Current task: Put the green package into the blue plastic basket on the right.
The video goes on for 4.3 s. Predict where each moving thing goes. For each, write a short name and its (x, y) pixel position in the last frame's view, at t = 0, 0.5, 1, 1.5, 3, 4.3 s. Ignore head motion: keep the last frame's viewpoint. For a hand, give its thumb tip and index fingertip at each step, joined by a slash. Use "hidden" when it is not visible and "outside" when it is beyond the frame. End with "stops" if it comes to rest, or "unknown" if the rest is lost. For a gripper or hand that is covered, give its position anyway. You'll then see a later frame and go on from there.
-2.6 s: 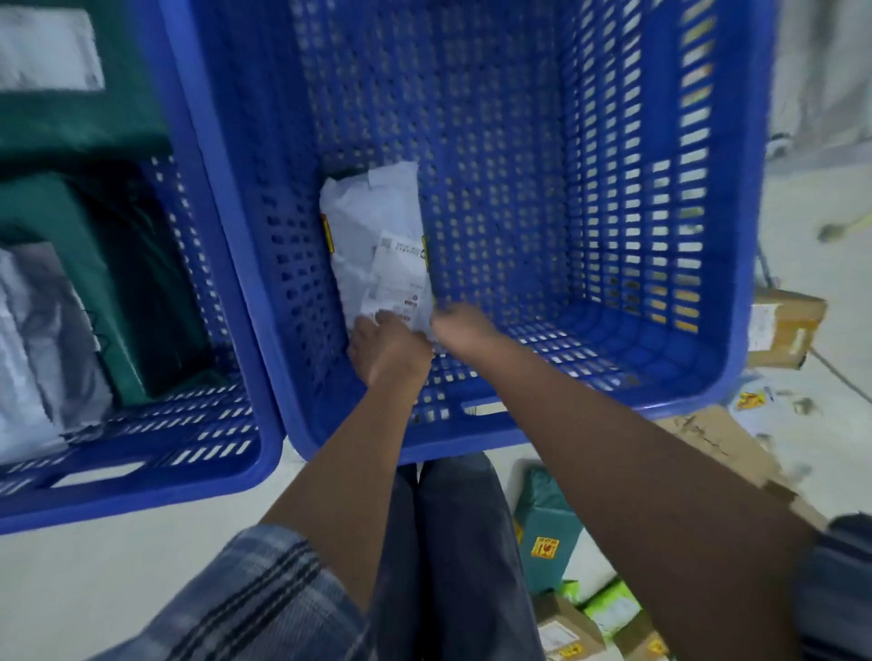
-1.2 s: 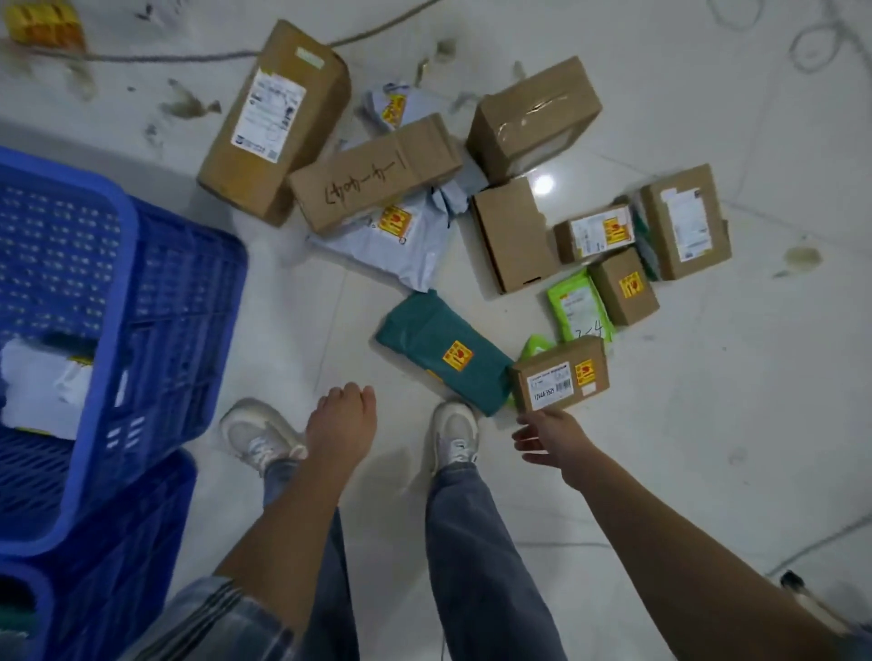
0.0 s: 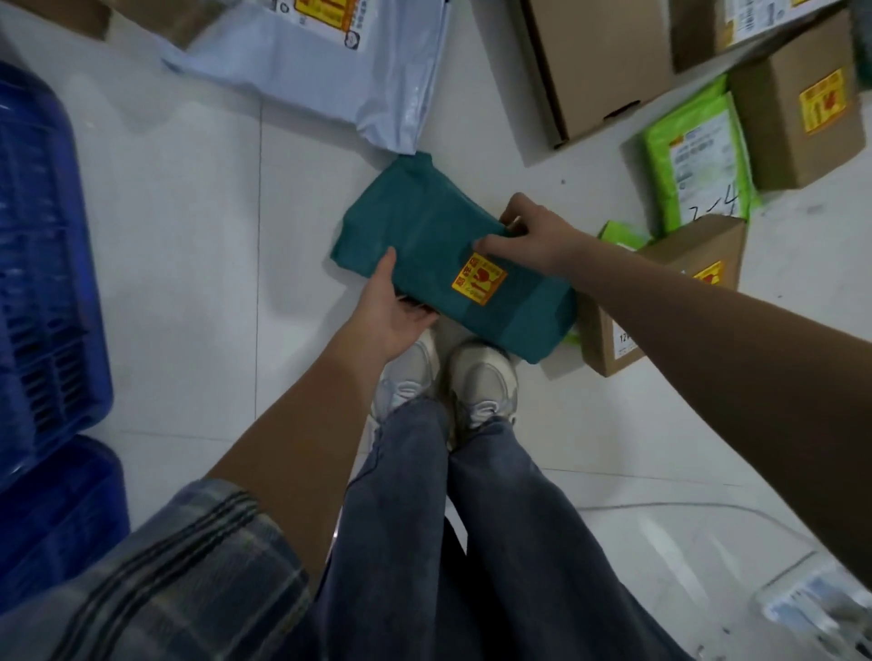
dark green plastic package: (454, 259) (423, 258) hidden hidden outside outside
left hand: (400, 242)/(429, 270) (386, 226)/(425, 248) unknown
right hand: (471, 242)/(502, 230) (430, 302)/(473, 238) unknown

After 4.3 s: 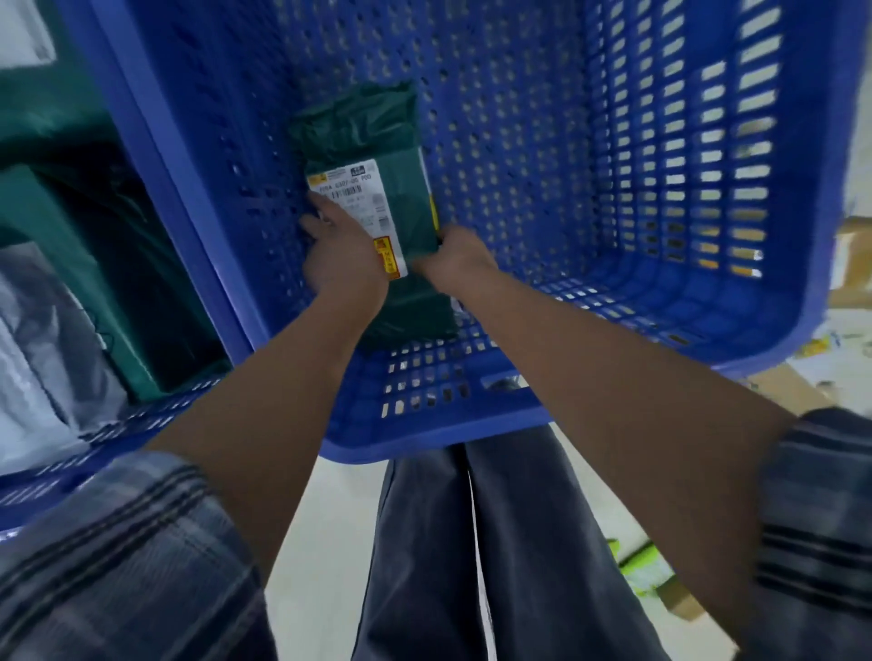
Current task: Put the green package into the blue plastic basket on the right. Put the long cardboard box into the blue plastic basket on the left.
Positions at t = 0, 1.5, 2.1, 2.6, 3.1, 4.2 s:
long cardboard box with handwriting: (766, 392) (766, 392) (766, 392) (773, 389) outside (837, 527)
left hand: (362, 262)/(304, 195) (738, 488)/(709, 468) (786, 453)/(779, 398) (708, 394)/(782, 342) outside/(854, 491) (864, 580)/(833, 472)
right hand: (413, 257)/(434, 244) (759, 546)/(744, 548) (793, 481)/(775, 481) (724, 409)/(702, 399) outside/(832, 477) (845, 520)/(788, 479)

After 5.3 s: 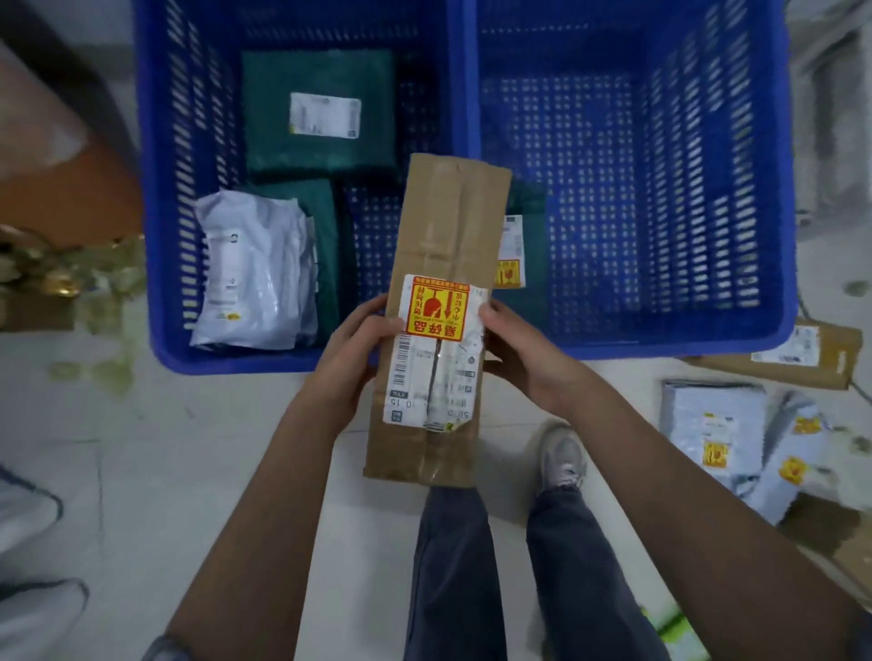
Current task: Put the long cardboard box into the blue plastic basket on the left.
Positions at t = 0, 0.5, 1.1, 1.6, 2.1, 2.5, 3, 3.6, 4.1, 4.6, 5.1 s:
long cardboard box with handwriting: (439, 320) (364, 234) (381, 260) (367, 261) stops
left hand: (404, 326)/(408, 301) (335, 222)/(347, 231) (364, 265)/(358, 256) (359, 277)/(343, 246) (383, 301)/(376, 308) (467, 191)/(473, 193) (632, 363)/(627, 364) (742, 392)/(731, 396) (803, 357)/(791, 344) (770, 334)/(746, 317) (785, 348)/(760, 339)
right hand: (468, 315)/(455, 300) (377, 242)/(389, 225) (387, 292)/(394, 251) (373, 299)/(390, 262) (386, 316)/(386, 319) (490, 212)/(482, 205) (717, 403)/(717, 404) (779, 467)/(770, 467) (791, 430)/(776, 428) (785, 369)/(754, 374) (801, 365)/(790, 383)

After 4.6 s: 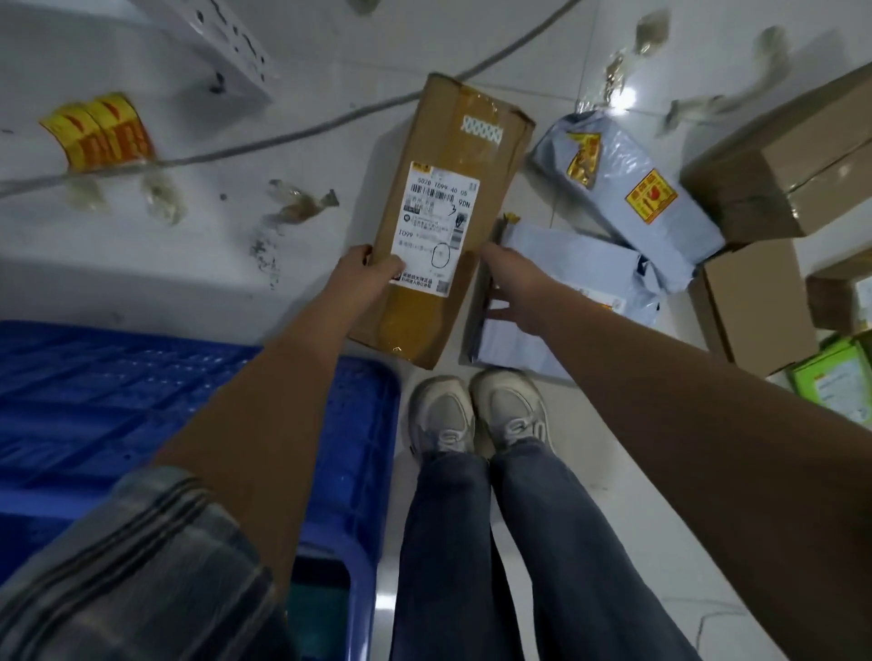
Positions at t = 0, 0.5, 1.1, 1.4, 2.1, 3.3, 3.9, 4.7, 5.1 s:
long cardboard box with yellow tape: (439, 222) (437, 270) (524, 412) (536, 386) outside outside outside outside outside
left hand: (404, 257)/(378, 248) (420, 298)/(406, 295) (488, 437)/(453, 384) (496, 537)/(421, 402) outside outside outside outside outside
right hand: (469, 242)/(474, 254) (455, 277)/(492, 244) (580, 517)/(599, 389) (655, 502)/(602, 331) outside outside outside outside outside

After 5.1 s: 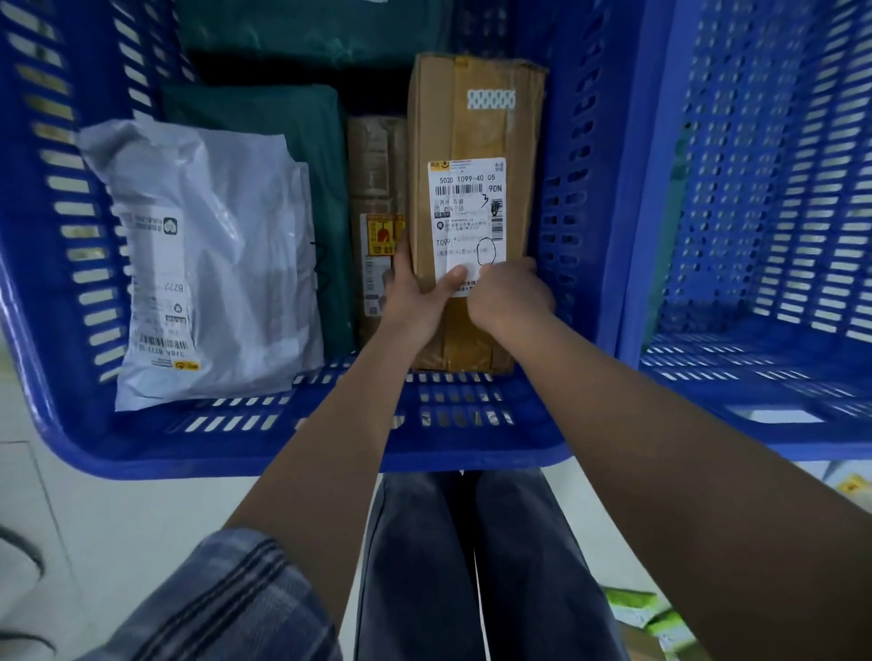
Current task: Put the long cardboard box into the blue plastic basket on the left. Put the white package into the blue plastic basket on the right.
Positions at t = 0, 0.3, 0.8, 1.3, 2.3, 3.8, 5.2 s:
long cardboard box with yellow tape: (473, 211) (475, 210) (490, 221) stops
square white plastic package: (779, 460) (779, 460) (779, 460) (779, 460) (779, 460) (828, 475) outside
left hand: (473, 261)/(406, 230) (463, 280)/(405, 228) (389, 286)/(387, 292) (728, 285)/(761, 302) outside (846, 458)/(817, 435) outside
right hand: (490, 289)/(513, 268) (475, 285)/(481, 284) (502, 353)/(502, 369) outside (829, 574)/(836, 579) (807, 506)/(792, 500) outside

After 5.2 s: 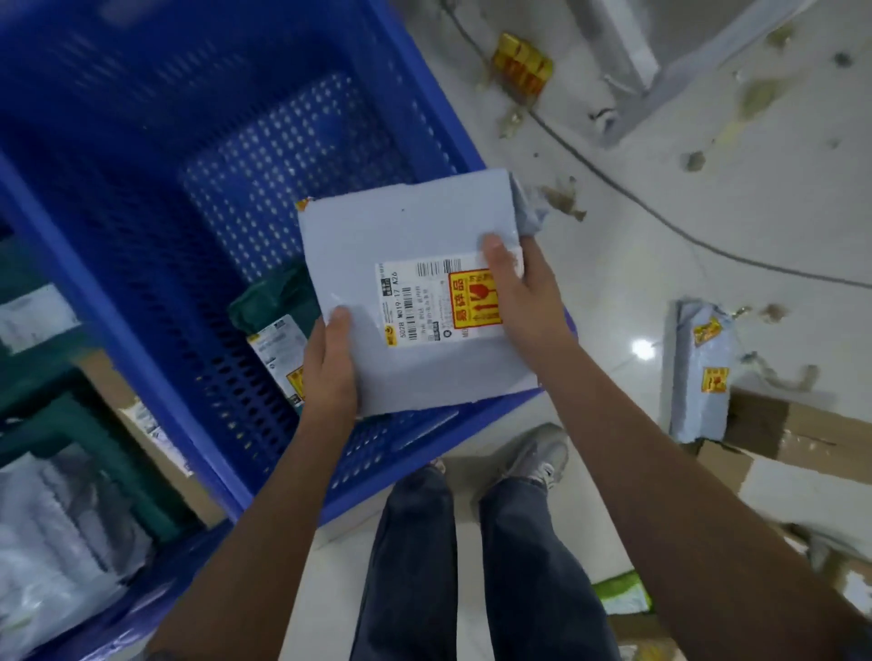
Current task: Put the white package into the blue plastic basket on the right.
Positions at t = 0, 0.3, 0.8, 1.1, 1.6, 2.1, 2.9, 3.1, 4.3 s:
square white plastic package: (420, 293) (384, 291) (409, 318) (408, 317) (415, 314) (415, 314) (415, 314) hidden hidden
left hand: (341, 307)/(349, 304) (354, 324)/(354, 322) (384, 347)/(382, 351) (390, 352)/(379, 349) (402, 364)/(393, 373) (513, 281)/(515, 281) (663, 333)/(645, 311) (706, 321)/(687, 301) (699, 357)/(694, 361)
right hand: (489, 233)/(487, 225) (420, 249)/(423, 250) (436, 321)/(439, 296) (439, 329)/(451, 284) (453, 363)/(463, 370) (631, 348)/(620, 341) (736, 417)/(724, 420) (759, 434)/(746, 435) (697, 386)/(734, 366)

